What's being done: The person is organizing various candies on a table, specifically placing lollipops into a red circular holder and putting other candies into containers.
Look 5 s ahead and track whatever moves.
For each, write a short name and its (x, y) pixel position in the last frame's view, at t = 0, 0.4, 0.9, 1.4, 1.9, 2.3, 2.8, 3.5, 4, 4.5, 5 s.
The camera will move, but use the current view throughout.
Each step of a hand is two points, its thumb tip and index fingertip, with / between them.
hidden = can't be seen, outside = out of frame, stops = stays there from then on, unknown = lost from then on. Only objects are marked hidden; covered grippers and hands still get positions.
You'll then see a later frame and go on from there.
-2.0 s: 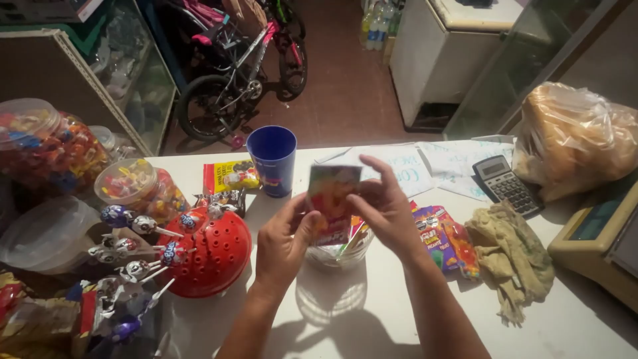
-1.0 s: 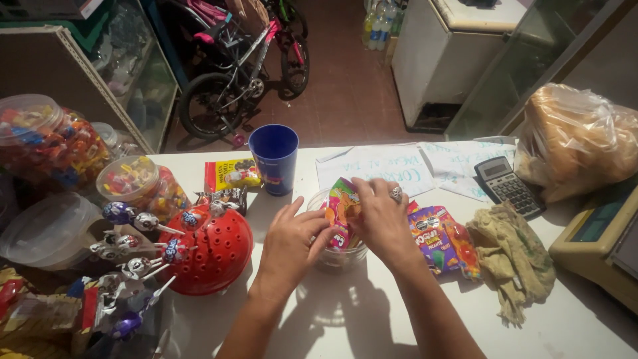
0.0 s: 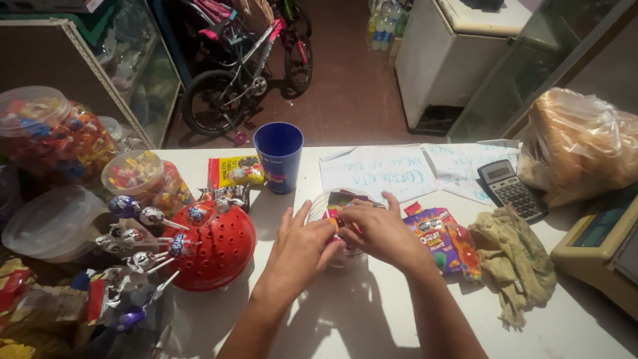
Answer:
pink and green candy packet: (335, 214) (330, 223) (328, 225) (336, 240) (329, 233) (326, 234) (334, 236) (353, 227) (353, 227) (352, 230) (358, 252)
purple candy packet: (433, 239) (433, 239) (433, 239) (433, 239) (433, 239) (433, 239) (433, 239) (433, 242) (425, 243) (421, 218) (370, 203)
left hand: (340, 243)/(333, 237) (314, 232)/(324, 227) (319, 236)/(318, 236) (326, 253)/(325, 253) (334, 268)/(343, 267) (338, 268)/(339, 273) (347, 271)/(350, 270) (352, 256)/(344, 252) (344, 251)/(342, 241) (344, 248)/(337, 237) (354, 242)/(337, 223)
right hand: (341, 231)/(344, 230) (328, 245)/(318, 230) (326, 245)/(322, 238) (333, 231)/(332, 234) (337, 236)/(346, 244) (335, 251)/(339, 247) (335, 245)/(346, 251) (436, 236)/(451, 236) (422, 241)/(436, 237) (429, 207)/(425, 205) (386, 194)/(392, 191)

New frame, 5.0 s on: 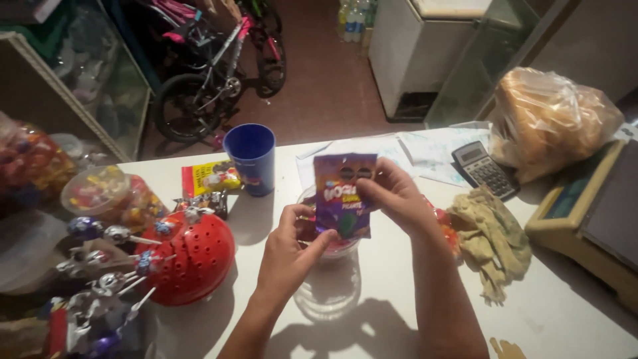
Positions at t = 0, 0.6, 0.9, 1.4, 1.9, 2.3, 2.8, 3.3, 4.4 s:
purple candy packet: (344, 195) (329, 212) (324, 213) (325, 219) (328, 220) (335, 221) (335, 225) (335, 225) (350, 233)
pink and green candy packet: hidden (420, 212) (420, 212) (420, 212) (420, 212) (420, 212) (417, 213) (417, 183) (327, 216)
left hand: (334, 235)/(316, 218) (327, 230)/(320, 225) (327, 232)/(323, 228) (333, 236)/(315, 246) (332, 236)/(325, 219) (342, 245)/(325, 221) (336, 243)/(319, 222) (330, 240)/(318, 220) (332, 244)/(326, 245)
right hand: (361, 185)/(367, 181) (328, 204)/(336, 203) (333, 225)/(330, 203) (338, 236)/(326, 207) (340, 234)/(328, 208) (421, 211)/(439, 192) (410, 219)/(426, 214) (417, 181)/(419, 167) (328, 217)/(334, 192)

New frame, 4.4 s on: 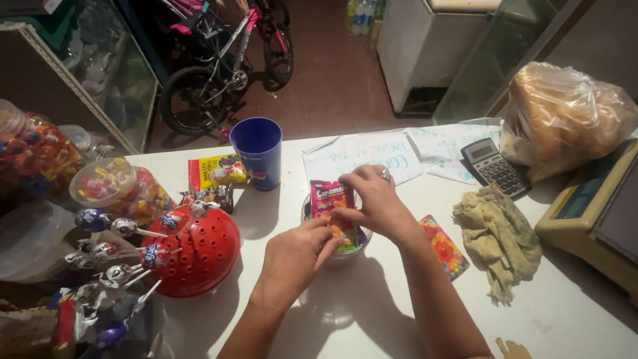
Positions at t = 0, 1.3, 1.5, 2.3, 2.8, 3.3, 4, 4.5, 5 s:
pink and green candy packet: (333, 211) (335, 217) (333, 215) (340, 213) (338, 214) (335, 228) (343, 234) stops
orange candy packet: (443, 246) (443, 246) (443, 246) (440, 239) (446, 241) (353, 187) (336, 215) stops
left hand: (338, 239)/(332, 240) (350, 253)/(331, 243) (352, 255)/(336, 239) (348, 250)/(334, 236) (347, 252)/(334, 236) (338, 246)/(324, 224) (336, 242)/(318, 230) stops
right hand: (334, 212)/(341, 188) (354, 226)/(351, 197) (346, 228)/(351, 219) (423, 229)/(438, 215) (424, 214)/(425, 208) (376, 163)/(380, 150) (341, 195)/(345, 179) (360, 219)/(359, 211) (369, 209)/(370, 209)

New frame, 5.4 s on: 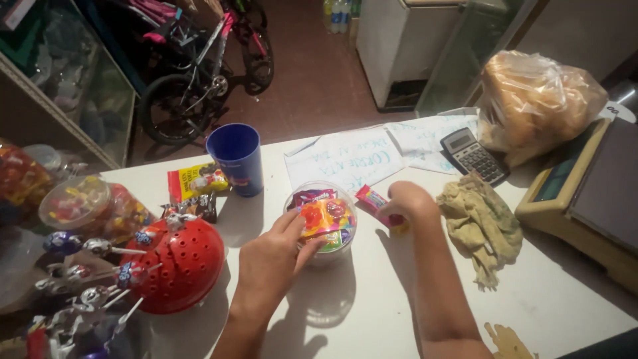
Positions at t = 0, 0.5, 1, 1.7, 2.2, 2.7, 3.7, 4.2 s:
long pink and yellow candy packet: (379, 207) (384, 194) (325, 185) (312, 196) (323, 211) (313, 221) (305, 208) (304, 209)
left hand: (321, 241)/(303, 215) (309, 236)/(291, 215) (323, 237)/(309, 207) (311, 229)/(315, 224) (320, 237)/(316, 247) (319, 244)/(292, 268) (318, 245)/(317, 239) (317, 245)/(311, 247)
right hand: (386, 221)/(393, 218) (382, 198)/(389, 187) (337, 185)/(342, 144) (311, 233)/(305, 208) (338, 176)/(335, 174) (312, 181)/(323, 162) (321, 229)/(306, 198) (320, 233)/(299, 205)

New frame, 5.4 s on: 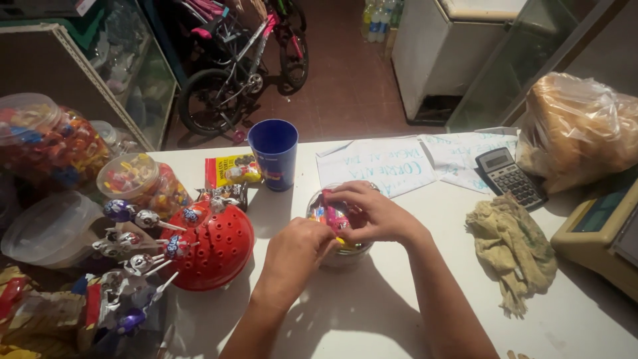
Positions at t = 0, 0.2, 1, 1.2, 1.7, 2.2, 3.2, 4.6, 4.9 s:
orange candy packet: (319, 215) (319, 215) (319, 215) (319, 215) (319, 215) (319, 215) (346, 236) outside outside
long pink and yellow candy packet: (336, 216) (336, 217) (333, 214) (333, 218) (327, 222) (327, 222) (321, 230) outside outside
clear round plastic jar: (341, 227) (341, 227) (341, 227) (341, 227) (341, 227) (341, 227) (333, 234) outside outside
left hand: (336, 243)/(329, 245) (334, 239)/(331, 237) (339, 250)/(326, 233) (335, 250)/(321, 230) (337, 297)/(319, 273) outside outside outside outside
right hand: (341, 232)/(324, 203) (338, 233)/(323, 202) (360, 226)/(351, 183) (375, 250)/(365, 188) (369, 257)/(354, 198) (365, 258)/(353, 196) (359, 265)/(351, 225) outside outside

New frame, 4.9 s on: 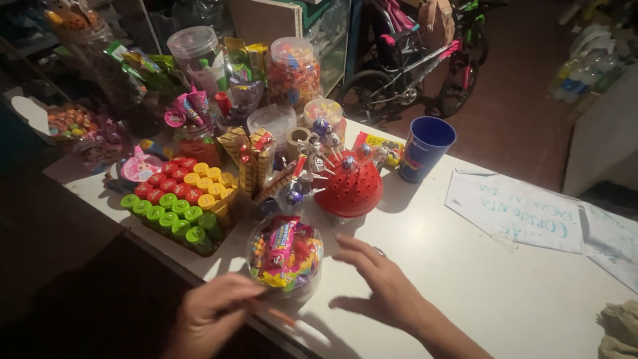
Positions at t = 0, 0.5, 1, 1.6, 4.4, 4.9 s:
red-handled knife: (257, 297) (395, 271) (382, 275) (356, 292) hidden (359, 276)
thin pen with white cap: (276, 315) (412, 239) (380, 258) (366, 259) hidden (365, 260)
open candy box with white flap: (60, 121) (60, 121) (60, 121) (60, 121) outside hidden
pack of pink candies: (100, 149) (100, 149) (100, 149) (100, 149) (89, 150) (103, 179)
left hand: (255, 308)/(264, 295) (375, 266)/(387, 253) (352, 280)/(374, 257) (362, 303)/(356, 278) (59, 140)/(40, 154) (193, 205)/(176, 191)
right hand: (331, 308)/(334, 260) (378, 295)/(374, 300) (377, 287)/(385, 257) (362, 283)/(360, 280) (425, 252)/(417, 267) (367, 266)/(377, 258)

